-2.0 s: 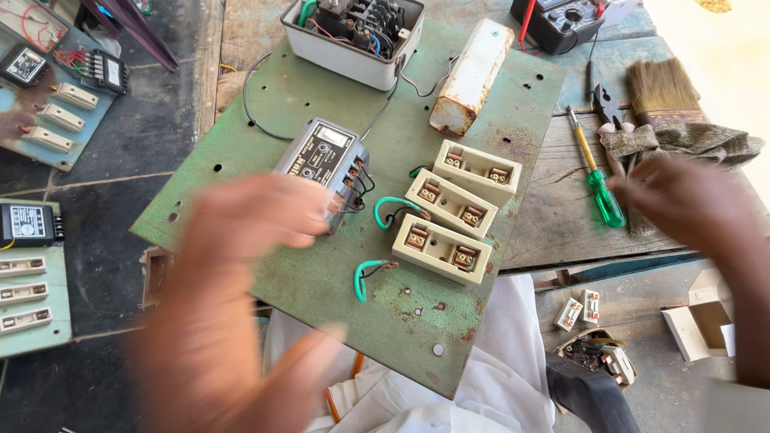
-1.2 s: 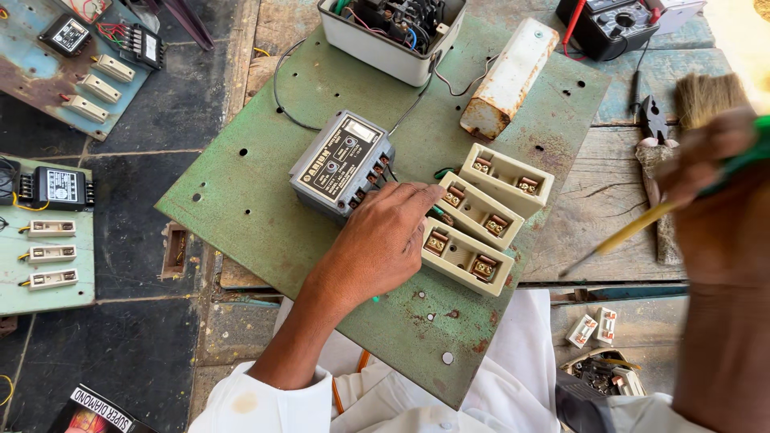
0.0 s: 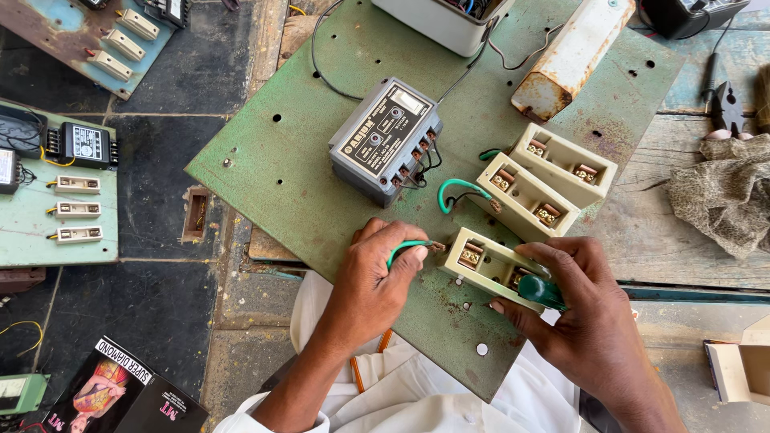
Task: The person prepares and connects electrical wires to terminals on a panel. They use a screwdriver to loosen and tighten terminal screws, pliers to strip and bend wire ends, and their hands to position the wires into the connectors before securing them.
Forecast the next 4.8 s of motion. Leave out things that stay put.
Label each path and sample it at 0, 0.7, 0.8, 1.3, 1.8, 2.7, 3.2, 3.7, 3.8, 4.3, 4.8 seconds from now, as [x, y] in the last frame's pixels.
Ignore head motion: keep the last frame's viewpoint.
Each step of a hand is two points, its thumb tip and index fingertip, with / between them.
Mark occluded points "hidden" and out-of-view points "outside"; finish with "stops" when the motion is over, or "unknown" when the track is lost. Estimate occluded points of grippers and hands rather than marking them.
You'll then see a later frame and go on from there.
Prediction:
green-handled screwdriver: [544, 292] [561, 289] [622, 267] [559, 191] [532, 191] [504, 215] [505, 234] [517, 214] [533, 207] [537, 214] [523, 217]
green wire with bare copper end: [404, 245] [399, 248] [397, 270] hidden hidden hidden hidden hidden hidden hidden hidden
cream ceramic fuse holder: [496, 271] [484, 273] [486, 274] [486, 298] [489, 286] [489, 285] [484, 289] [488, 297] stops
left hand: [420, 251]/[422, 247] [412, 261]/[427, 224] [421, 271]/[435, 214] [481, 263]/[488, 251] [467, 250]/[470, 235] [463, 262]/[460, 242] [458, 295]/[468, 244] [483, 271]/[495, 224] [483, 263]/[502, 234] [490, 267]/[496, 250] [494, 256]/[487, 246]
right hand: [506, 310]/[522, 250] [516, 311]/[537, 247] [625, 275]/[583, 252] [732, 106]/[566, 202] [686, 91]/[534, 197] [640, 111]/[515, 182] [600, 106]/[519, 203] [656, 62]/[532, 195] [669, 57]/[528, 200] [672, 79]/[538, 190] [661, 85]/[524, 175]

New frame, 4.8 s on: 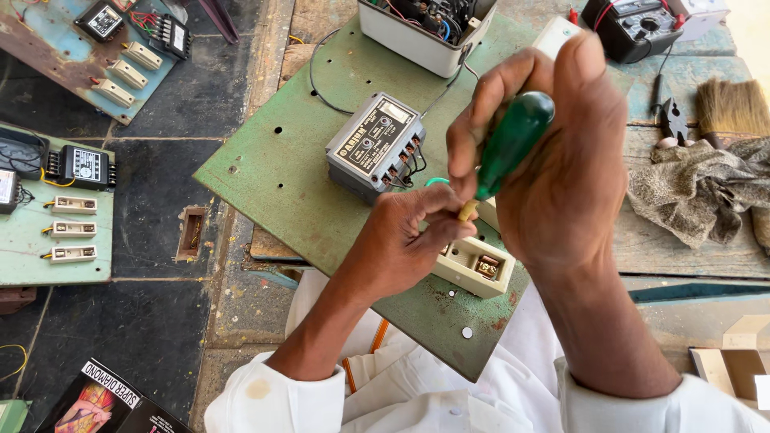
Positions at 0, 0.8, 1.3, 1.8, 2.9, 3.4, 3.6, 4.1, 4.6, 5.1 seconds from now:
green-handled screwdriver: [497, 171] [493, 147] [493, 158] [483, 164] [503, 260] [505, 281] stops
left hand: [477, 223]/[471, 218] [456, 225]/[457, 210] [462, 225]/[474, 204] [477, 216]/[475, 195] [407, 247]/[409, 229] [406, 236]/[408, 226] [407, 242]/[411, 235] [413, 248]/[417, 237] [413, 246]/[415, 235] [411, 242]/[413, 232]
right hand: [582, 51]/[495, 130] [548, 39]/[487, 120] [562, 22]/[487, 141] [568, 40]/[479, 134] [452, 283]/[467, 220] [470, 294]/[487, 238] [476, 295]/[492, 239] [479, 296]/[489, 238] [479, 293]/[488, 238] [475, 290]/[486, 233]

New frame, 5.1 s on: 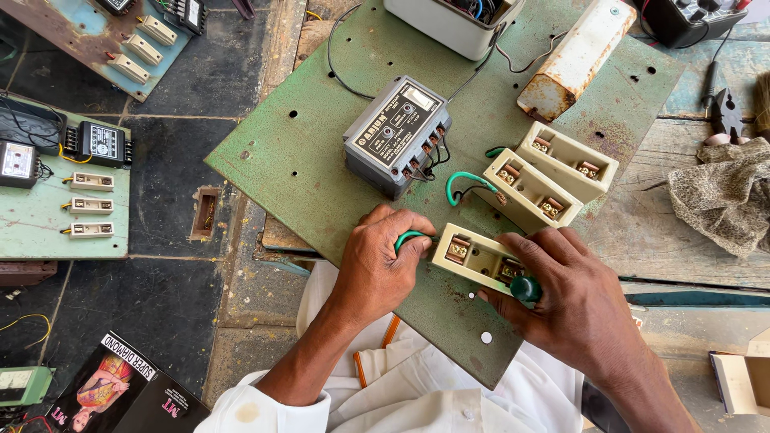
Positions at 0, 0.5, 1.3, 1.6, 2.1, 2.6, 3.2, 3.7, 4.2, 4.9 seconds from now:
green-handled screwdriver: [527, 290] [527, 294] [528, 295] [529, 295] [531, 297] [531, 291] [526, 289] [526, 289] [534, 279] [660, 173]
cream ceramic fuse holder: [480, 260] [479, 258] [482, 257] [482, 259] [482, 259] [481, 256] [480, 255] [480, 255] [498, 235] [488, 240]
right hand: [492, 296]/[508, 236] [489, 298]/[505, 237] [495, 299]/[507, 238] [499, 299]/[509, 238] [498, 301]/[508, 239] [491, 297]/[507, 237] [489, 295]/[506, 236] [491, 297]/[508, 237] [487, 277]/[530, 233] [654, 107]/[656, 94]

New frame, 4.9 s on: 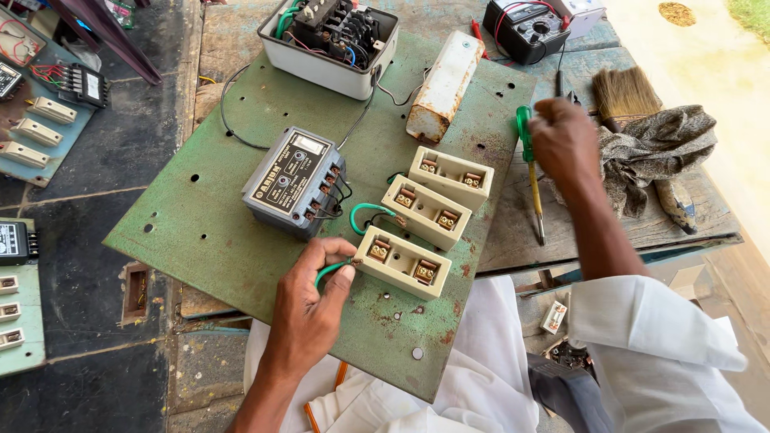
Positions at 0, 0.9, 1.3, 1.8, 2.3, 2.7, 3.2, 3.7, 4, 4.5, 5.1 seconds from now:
pink-handled pliers: [575, 103] [576, 123] [591, 101] [493, 246] [311, 364] [235, 364] [290, 357] [303, 363] [356, 342] [446, 327] [429, 335]
green wire with bare copper end: [331, 268] [332, 275] [325, 271] [338, 277] [337, 293] [344, 298] [354, 293] [360, 303] [368, 285] stops
left hand: [350, 266]/[351, 256] [340, 282]/[346, 261] [336, 272]/[344, 270] [345, 285]/[356, 274] [350, 295]/[353, 283] [354, 296]/[357, 286] [352, 297]/[362, 282] [347, 304]/[361, 294] [354, 291]/[364, 279] [356, 292]/[362, 277] [360, 292]/[364, 278]
right hand: [535, 124]/[536, 112] [567, 130]/[604, 136] [605, 89]/[613, 100] [587, 176]/[560, 159] [381, 315]/[384, 290] [364, 296]/[375, 282] [381, 309]/[386, 297] [388, 302]/[387, 296] [502, 275]/[475, 247] [511, 376]/[505, 297] [494, 381]/[490, 316]

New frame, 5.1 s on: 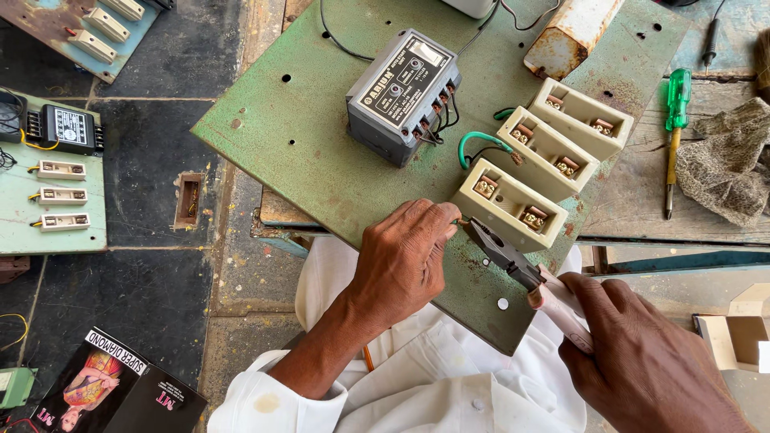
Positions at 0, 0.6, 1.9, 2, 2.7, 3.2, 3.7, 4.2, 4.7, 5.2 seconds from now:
pink-handled pliers: [539, 285] [597, 286] [620, 276] [589, 261] [558, 309] [577, 268] [555, 264] [557, 314] [582, 276] [555, 280]
green wire with bare copper end: [458, 221] [459, 221] [467, 224] [464, 225] [467, 234] [465, 226] [464, 228] [475, 236] [466, 227] [468, 229]
left hand: [442, 230]/[453, 213] [439, 227]/[451, 211] [430, 234]/[459, 211] [430, 234]/[455, 212] [442, 236]/[460, 226] [435, 235]/[455, 213] [445, 231]/[455, 217] [442, 241]/[464, 229] [445, 231]/[458, 216] [447, 231]/[458, 218]
right hand: [567, 348]/[570, 280] [628, 362]/[585, 287] [646, 347]/[612, 270] [629, 327]/[622, 230] [597, 372]/[567, 303] [612, 321]/[619, 235] [590, 302]/[599, 229] [597, 357]/[573, 291] [617, 336]/[613, 245] [588, 339]/[593, 258]

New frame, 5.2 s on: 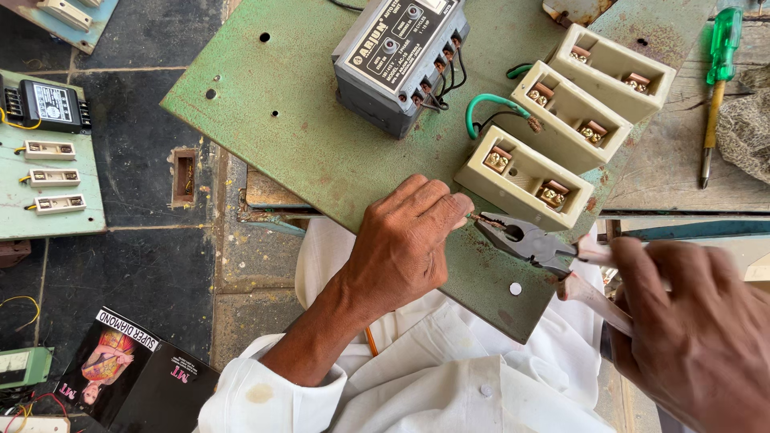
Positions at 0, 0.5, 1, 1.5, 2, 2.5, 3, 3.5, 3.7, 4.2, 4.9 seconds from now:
pink-handled pliers: [575, 265] [621, 286] [578, 262] [607, 316] [569, 264] [593, 325] [592, 273] [574, 321] [617, 321] [569, 269] [597, 329]
green wire with bare copper end: [475, 216] [469, 220] [475, 219] [471, 226] [466, 219] [486, 231] [471, 220] [468, 230] stops
left hand: [451, 219]/[464, 205] [440, 225]/[461, 207] [447, 224]/[463, 210] [424, 234]/[449, 218] [441, 221]/[456, 207] [437, 232]/[460, 221] [443, 223]/[459, 206] [440, 231]/[461, 216] [433, 230]/[454, 218] [444, 224]/[456, 210] [441, 228]/[457, 216]
right hand: [610, 328]/[621, 241] [640, 340]/[625, 249] [607, 309]/[622, 231] [610, 375]/[589, 300] [597, 319]/[621, 233] [604, 370]/[588, 298] [619, 321]/[635, 244] [603, 352]/[600, 282] [606, 377]/[591, 300] [612, 317]/[625, 237] [603, 374]/[594, 300]

